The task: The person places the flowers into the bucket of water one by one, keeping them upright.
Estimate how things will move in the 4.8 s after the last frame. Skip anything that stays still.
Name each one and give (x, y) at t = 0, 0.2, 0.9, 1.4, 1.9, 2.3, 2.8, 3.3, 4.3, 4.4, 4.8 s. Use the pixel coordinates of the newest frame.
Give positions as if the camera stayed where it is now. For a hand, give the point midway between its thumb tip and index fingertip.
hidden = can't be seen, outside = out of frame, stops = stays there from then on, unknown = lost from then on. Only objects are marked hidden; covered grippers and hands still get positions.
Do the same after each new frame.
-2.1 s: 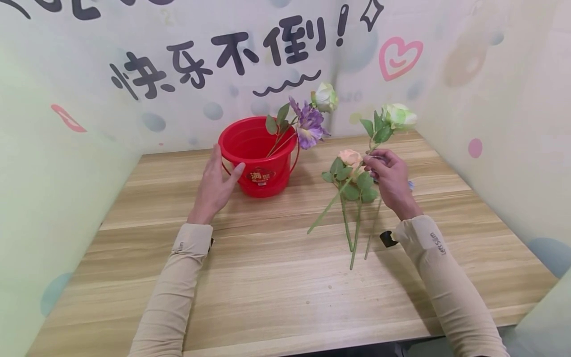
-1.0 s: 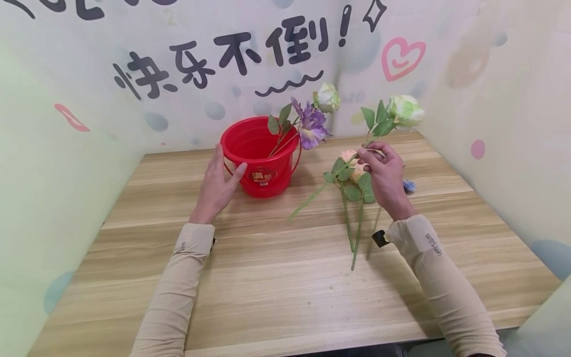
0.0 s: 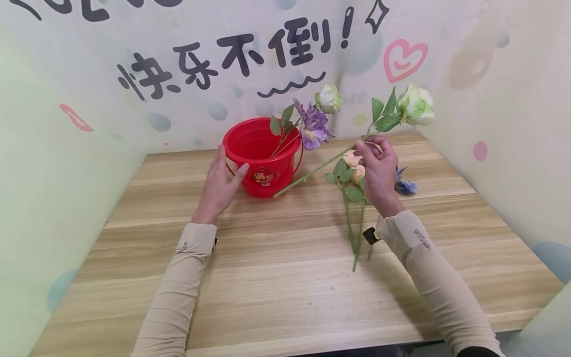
pale green rose: (416, 106) (416, 106) (418, 112) (419, 116) (419, 119) (411, 118) (401, 116) (392, 116) (372, 111) (371, 111) (366, 111)
right hand: (360, 141) (359, 139) (356, 135) (354, 136) (351, 135) (344, 134) (334, 135) (326, 135) (312, 134) (310, 135) (307, 136)

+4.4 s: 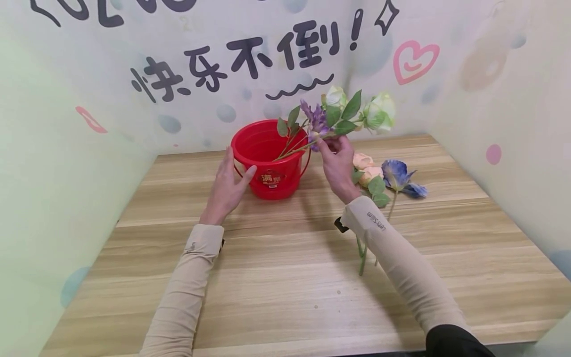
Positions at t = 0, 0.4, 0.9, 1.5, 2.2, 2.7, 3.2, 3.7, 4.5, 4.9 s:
pale green rose: (380, 113) (374, 114) (372, 117) (368, 122) (364, 125) (361, 126) stops
right hand: (318, 137) (314, 139) (312, 138) (309, 140) (306, 141) (305, 144) (303, 146) (307, 147) (331, 154) (351, 157)

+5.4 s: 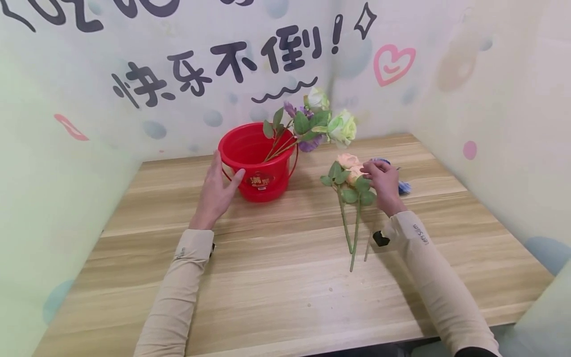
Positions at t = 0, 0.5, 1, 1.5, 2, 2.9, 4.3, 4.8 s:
blue iris flower: (384, 165) (384, 165) (384, 165) (384, 165) (384, 165) (381, 173) (391, 158) (389, 146)
right hand: (363, 163) (381, 175) (384, 182) (384, 190) (379, 198) (372, 201) (382, 187) (379, 177)

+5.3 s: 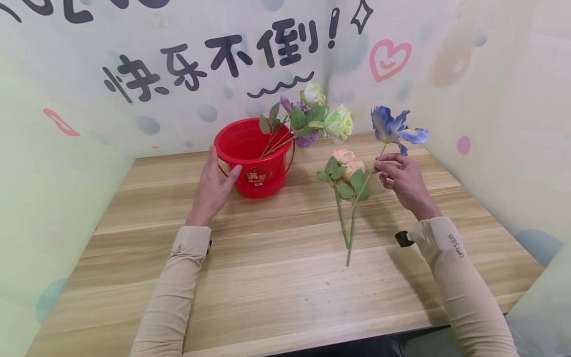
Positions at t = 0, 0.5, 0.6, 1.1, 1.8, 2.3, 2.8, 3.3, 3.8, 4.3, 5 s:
blue iris flower: (392, 128) (394, 118) (392, 116) (377, 114) (371, 113) (370, 110) (368, 110) (374, 109) (376, 111) (369, 114) (354, 115)
right hand: (374, 163) (371, 155) (368, 154) (352, 153) (338, 150) (332, 145) (327, 141) (327, 133) (328, 129) (322, 130) (309, 134)

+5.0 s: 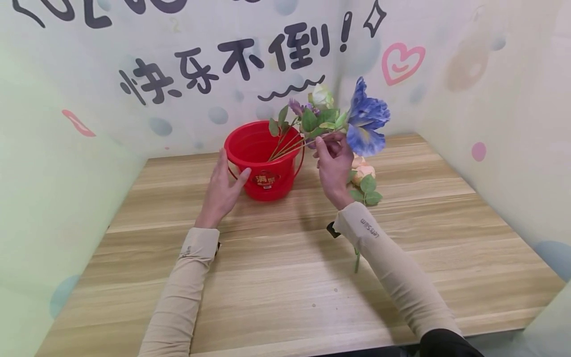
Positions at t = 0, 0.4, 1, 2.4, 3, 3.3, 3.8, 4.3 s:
blue iris flower: (366, 119) (360, 122) (350, 124) (338, 145) (332, 139) (327, 138) (315, 140) (313, 146)
right hand: (319, 138) (315, 141) (307, 144) (298, 150) (295, 153) (295, 155) (294, 153) (305, 159)

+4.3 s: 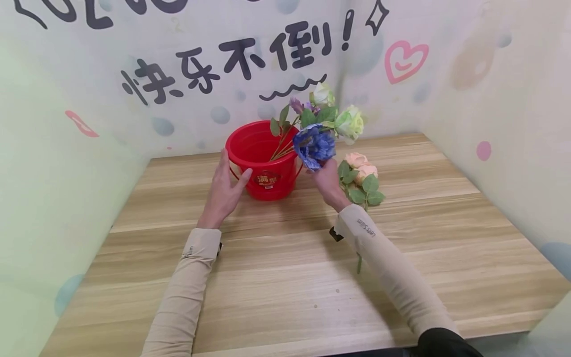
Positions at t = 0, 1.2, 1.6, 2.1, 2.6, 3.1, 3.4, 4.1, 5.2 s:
right hand: (306, 159) (349, 171) (361, 175) (375, 180) (377, 190) (374, 197) (372, 203) (367, 211) (366, 213)

